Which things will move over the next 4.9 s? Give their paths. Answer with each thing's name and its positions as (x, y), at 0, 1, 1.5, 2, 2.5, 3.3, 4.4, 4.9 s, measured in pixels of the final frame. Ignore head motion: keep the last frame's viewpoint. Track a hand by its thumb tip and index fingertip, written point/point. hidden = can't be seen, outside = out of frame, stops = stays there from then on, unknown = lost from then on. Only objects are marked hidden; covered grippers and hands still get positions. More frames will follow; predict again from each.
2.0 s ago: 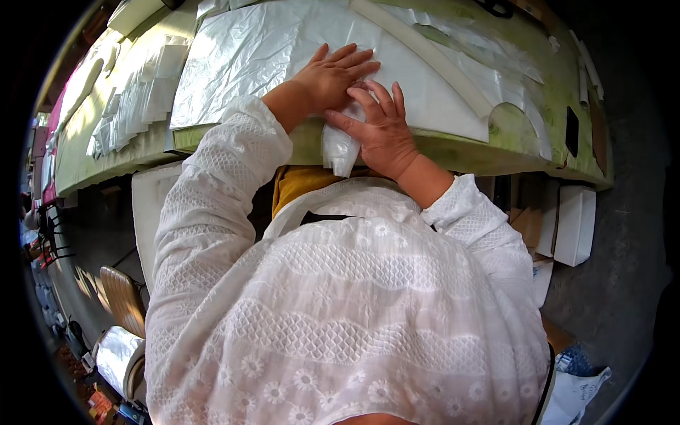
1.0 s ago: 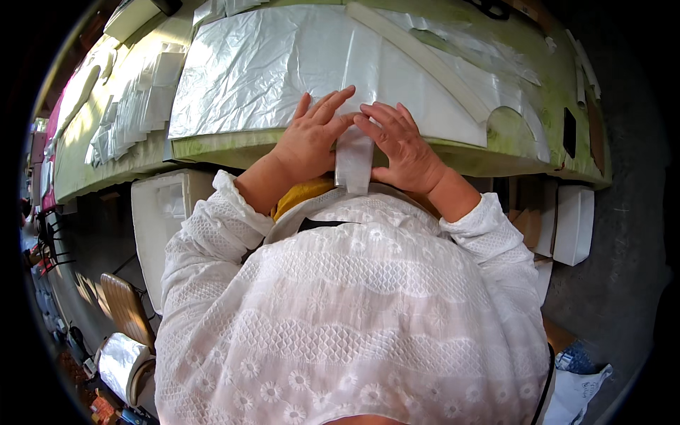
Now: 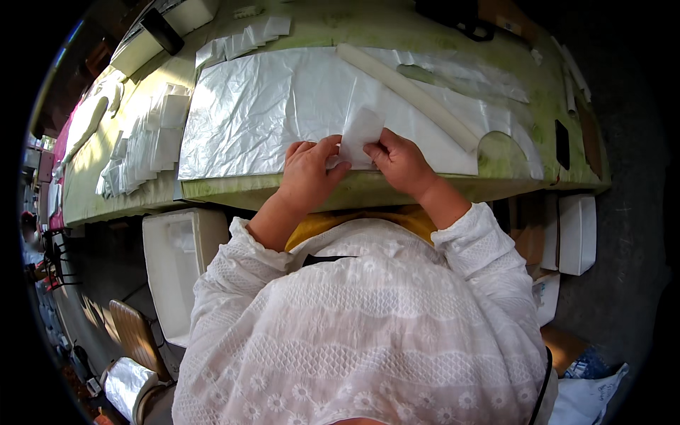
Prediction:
translucent white plastic bag: (360, 133) (368, 123) (369, 121) (366, 125) (367, 123) (374, 173) (373, 143) (381, 140)
left hand: (343, 166)/(339, 139) (371, 163)/(360, 114) (364, 170)/(345, 108) (354, 147)/(349, 105) (353, 139)/(356, 110) (352, 210)/(361, 153) (355, 157)/(350, 153) (368, 169)/(373, 138)
right hand: (368, 152)/(374, 146) (366, 143)/(374, 121) (369, 156)/(374, 123) (373, 136)/(377, 144) (372, 140)/(376, 143) (383, 198)/(390, 201) (381, 153)/(390, 155) (381, 151)/(388, 130)

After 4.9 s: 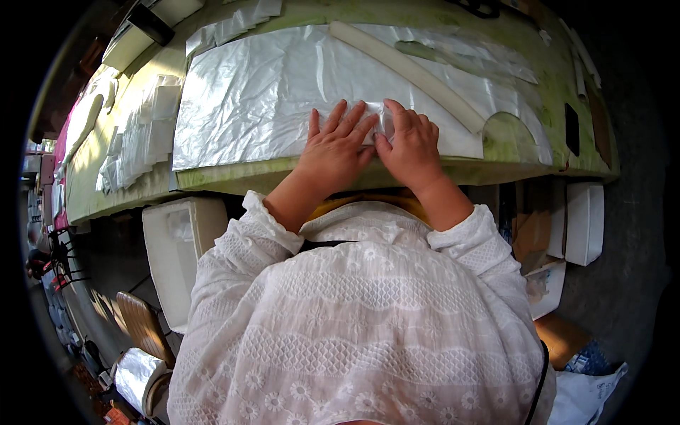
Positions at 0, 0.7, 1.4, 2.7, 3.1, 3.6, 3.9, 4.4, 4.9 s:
translucent white plastic bag: (375, 121) (335, 186) (170, 97) (174, 88) (174, 88) (174, 88) (174, 88) (174, 88) hidden
long white tube: (412, 71) (412, 71) (412, 71) (412, 71) (412, 71) (412, 71) (400, 67) (405, 100) (407, 107)
left hand: (366, 150)/(370, 118) (340, 181)/(344, 171) (168, 98)/(174, 83) (348, 209)/(355, 193) (346, 206)/(354, 182) (334, 180)/(345, 156) (306, 134)/(298, 106) stops
right hand: (379, 132)/(386, 109) (348, 178)/(347, 156) (365, 184)/(362, 177) unknown

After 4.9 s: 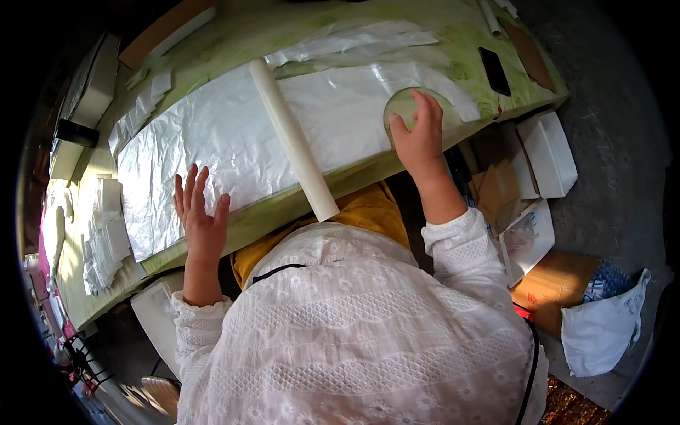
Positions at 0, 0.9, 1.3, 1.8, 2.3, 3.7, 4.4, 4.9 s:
long white tube: (292, 138) (292, 138) (292, 138) (292, 138) (280, 139) (251, 150) (249, 153) (253, 158)
translucent white plastic bag: (271, 143) (277, 133) (279, 128) (252, 138) (248, 134) (236, 137) (238, 138) (224, 149)
left hand: (225, 195)/(206, 170) (299, 199)/(295, 165) (298, 204)/(295, 171) (190, 137)/(194, 127) (196, 123)/(196, 108) (253, 174)/(252, 149) (251, 178)/(251, 153) (253, 177)/(252, 155)
right hand: (391, 117)/(408, 93) (416, 81)/(419, 68) (416, 78)/(420, 71) (316, 178)/(313, 152) (299, 223)/(287, 209) (263, 112)/(261, 87) (254, 92)/(259, 71) (230, 133)/(222, 104)

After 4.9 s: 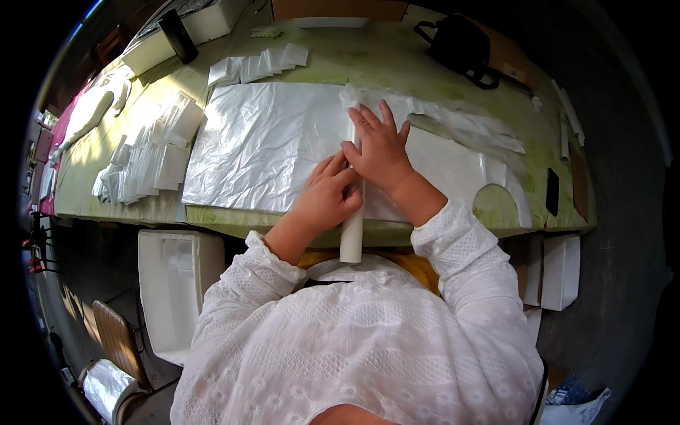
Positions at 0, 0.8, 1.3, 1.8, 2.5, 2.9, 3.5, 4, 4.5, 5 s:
long white tube: (353, 175) (339, 169) (252, 147) (221, 142) (210, 161) (268, 199) (325, 224) (320, 216) (308, 213) (323, 188)
translucent white plastic bag: (303, 147) (289, 141) (247, 137) (226, 128) (216, 142) (279, 165) (342, 198) (333, 205) (325, 198) (343, 166)
left hand: (354, 193)/(362, 175) (365, 190)/(368, 180) (262, 189)/(263, 160) (242, 150)/(219, 122) (227, 176)/(220, 146) (278, 182)/(268, 148) (332, 262)/(345, 232) (304, 290)/(310, 238) (287, 289)/(285, 238) (296, 265)/(304, 224)
right hand: (349, 143)/(354, 114) (315, 211)/(308, 199) (359, 253)/(353, 250) (362, 253)/(357, 250) (363, 252)/(356, 249) (371, 231)/(368, 212) (358, 169)/(361, 171) (357, 166)/(355, 173) (357, 159)/(356, 165) (341, 185)/(343, 196)

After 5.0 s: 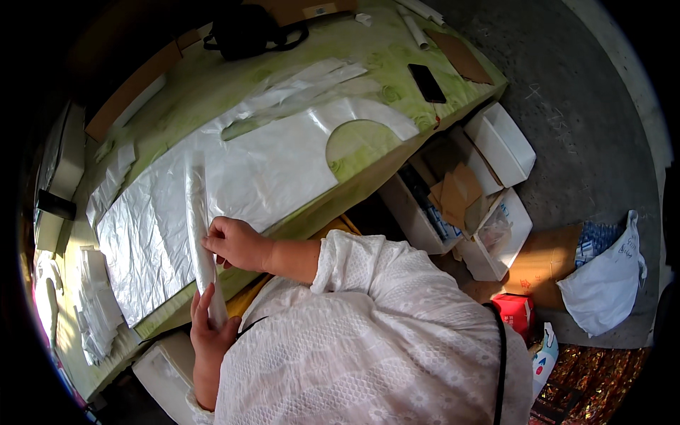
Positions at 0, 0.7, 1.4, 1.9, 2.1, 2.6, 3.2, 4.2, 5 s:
long white tube: (202, 246) (191, 242) (200, 223) (215, 201) (222, 201) (222, 221) (214, 218) (316, 219) (232, 164)
translucent white plastic bag: (198, 221) (181, 201) (187, 177) (205, 150) (200, 158) (192, 190) (183, 190) (186, 180) (229, 240)
left hand: (227, 320)/(205, 287) (220, 296)/(196, 263) (227, 271)/(198, 245) (225, 240)/(203, 213) (201, 194)/(173, 177) (193, 188)/(176, 178) (211, 201)/(182, 185) (184, 172)/(180, 163) (248, 269)/(250, 256)
right hand: (202, 239)/(212, 245) (198, 252)/(195, 259) (207, 234)/(201, 236) (226, 202)/(220, 205) (232, 204)/(229, 207) (240, 242)/(238, 248) (228, 251)/(231, 249) (385, 270)/(370, 243) (287, 193)/(265, 165)

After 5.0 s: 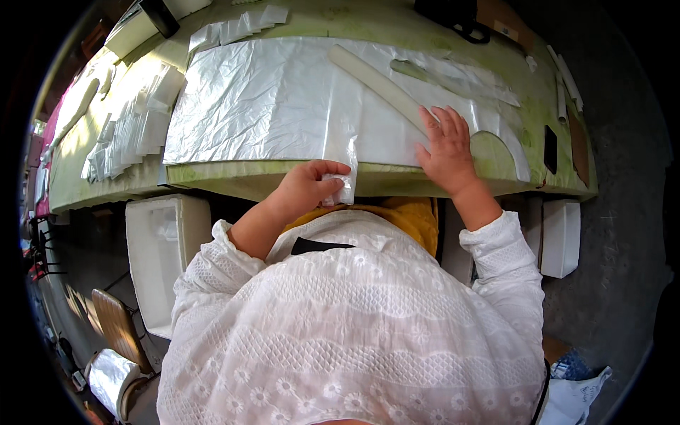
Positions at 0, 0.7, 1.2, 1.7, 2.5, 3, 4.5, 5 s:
long white tube: (389, 91) (403, 103) stops
translucent white plastic bag: (341, 149) (353, 156) (352, 123) (344, 122) (355, 163) (363, 144) (321, 188) (161, 110)
left hand: (340, 186)/(348, 176) (336, 178)/(351, 142) (332, 149)/(332, 123) (343, 157)/(338, 112) (337, 184)/(361, 153) (344, 147)/(343, 143) (321, 182)/(328, 184) (159, 125)/(162, 108)
right hand: (417, 149)/(418, 115) (362, 173)/(359, 159) (361, 134)/(368, 135) (354, 131)/(358, 133) (365, 194)/(366, 178) (370, 161)/(375, 153) (350, 177)/(349, 158) (362, 174)/(359, 164)

